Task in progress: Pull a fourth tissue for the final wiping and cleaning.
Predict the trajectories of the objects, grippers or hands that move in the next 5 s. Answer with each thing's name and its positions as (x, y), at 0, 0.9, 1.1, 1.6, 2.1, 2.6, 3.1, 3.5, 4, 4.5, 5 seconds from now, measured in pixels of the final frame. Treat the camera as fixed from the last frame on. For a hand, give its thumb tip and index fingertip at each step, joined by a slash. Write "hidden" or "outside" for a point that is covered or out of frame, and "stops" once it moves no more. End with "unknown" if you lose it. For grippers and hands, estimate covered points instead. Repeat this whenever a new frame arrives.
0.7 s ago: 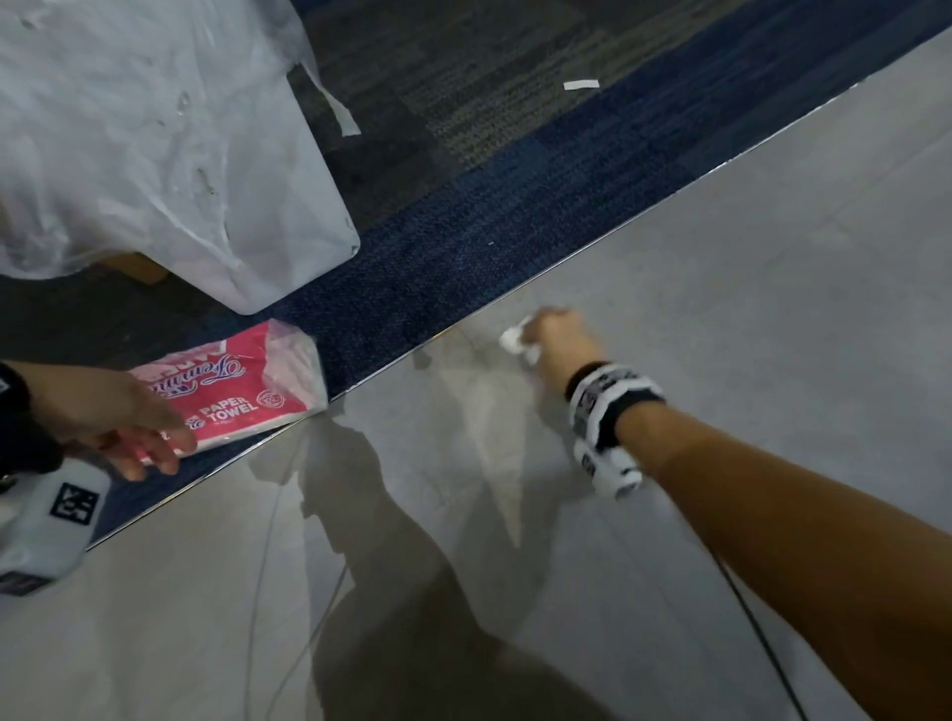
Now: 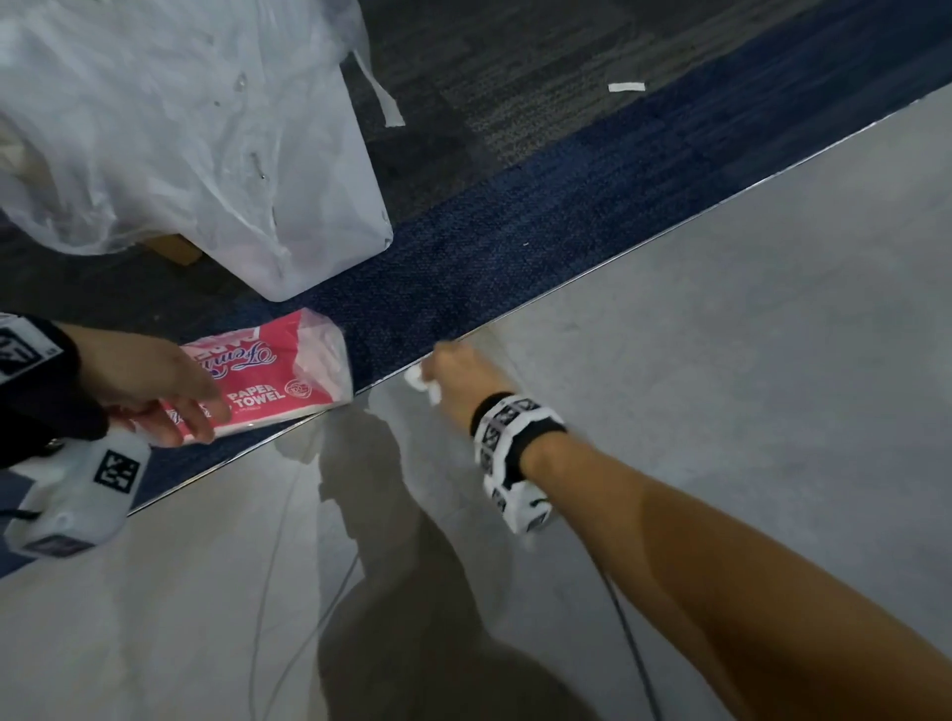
crumpled white tissue: (421, 382) (557, 323) (492, 408) (513, 518) (502, 496) (622, 359) (595, 388) (544, 485) (604, 432) (519, 451) (439, 439)
left hand: (208, 403)/(214, 426) (224, 398)/(222, 418) (216, 414)/(206, 423) (235, 411)/(225, 403) (253, 387)/(255, 412) (244, 395)/(237, 415) (259, 392)/(255, 410) (273, 389)/(270, 407) (199, 423)/(192, 425) (226, 425)/(199, 406) (250, 398)/(244, 419)
right hand: (455, 381)/(440, 382) (563, 336)/(564, 333) (511, 411)/(505, 405) (523, 519)/(521, 511) (512, 497)/(508, 490) (619, 371)/(622, 370) (604, 406)/(599, 399) (556, 502)/(550, 486) (624, 453)/(614, 436) (542, 462)/(526, 448) (468, 439)/(453, 430)

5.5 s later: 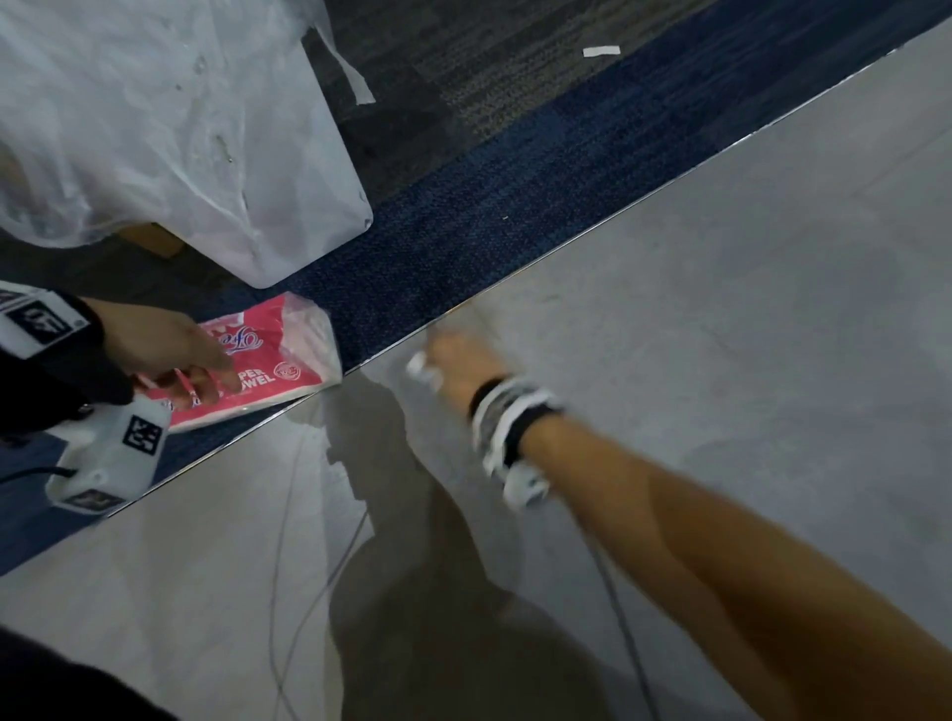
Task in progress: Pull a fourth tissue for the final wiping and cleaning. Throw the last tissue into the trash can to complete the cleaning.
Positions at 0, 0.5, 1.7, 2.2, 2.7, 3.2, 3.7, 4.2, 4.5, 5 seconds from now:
crumpled white tissue: (422, 369) (421, 525) (654, 386) (589, 491) (650, 390) (548, 325) (456, 314) (388, 469) (592, 323) (424, 311)
left hand: (230, 376)/(227, 397) (254, 375)/(253, 390) (226, 378)/(219, 397) (227, 370)/(222, 395) (226, 384)/(219, 403) (213, 384)/(207, 405) (206, 393)/(200, 416) (239, 377)/(242, 393) (219, 379)/(218, 395) (224, 359)/(229, 369)
right hand: (430, 373)/(436, 369) (441, 528)/(424, 518) (648, 398)/(651, 397) (593, 492)/(589, 486) (659, 410)/(659, 397) (548, 341)/(551, 337) (470, 320)/(478, 328) (407, 470)/(401, 465) (597, 341)/(593, 335) (445, 317)/(429, 302)

